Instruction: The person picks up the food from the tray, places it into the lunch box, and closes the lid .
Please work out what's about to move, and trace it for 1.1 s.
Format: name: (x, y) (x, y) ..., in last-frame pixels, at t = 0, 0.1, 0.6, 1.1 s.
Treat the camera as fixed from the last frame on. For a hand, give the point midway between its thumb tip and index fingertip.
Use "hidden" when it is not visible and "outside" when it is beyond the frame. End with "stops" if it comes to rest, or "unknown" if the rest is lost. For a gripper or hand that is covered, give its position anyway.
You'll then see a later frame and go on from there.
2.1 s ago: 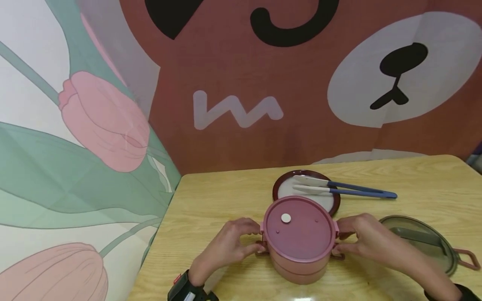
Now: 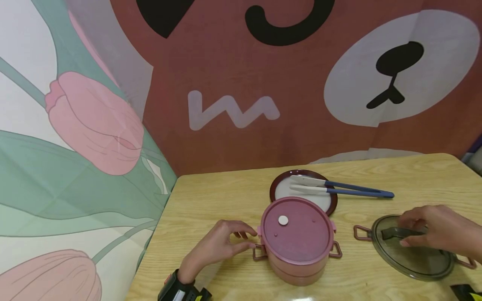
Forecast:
transparent gray lid with handle and pink clasps: (413, 247) (413, 247) (410, 239) (387, 218)
right hand: (403, 235) (405, 238) (408, 228) (384, 208)

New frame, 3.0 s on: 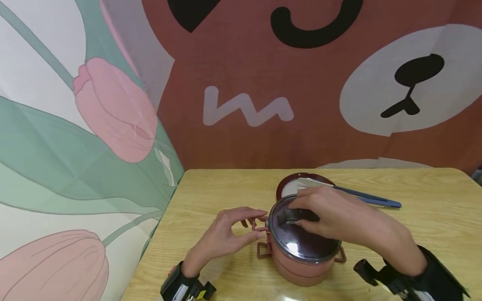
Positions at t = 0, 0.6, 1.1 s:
right hand: (295, 221) (296, 221) (317, 218)

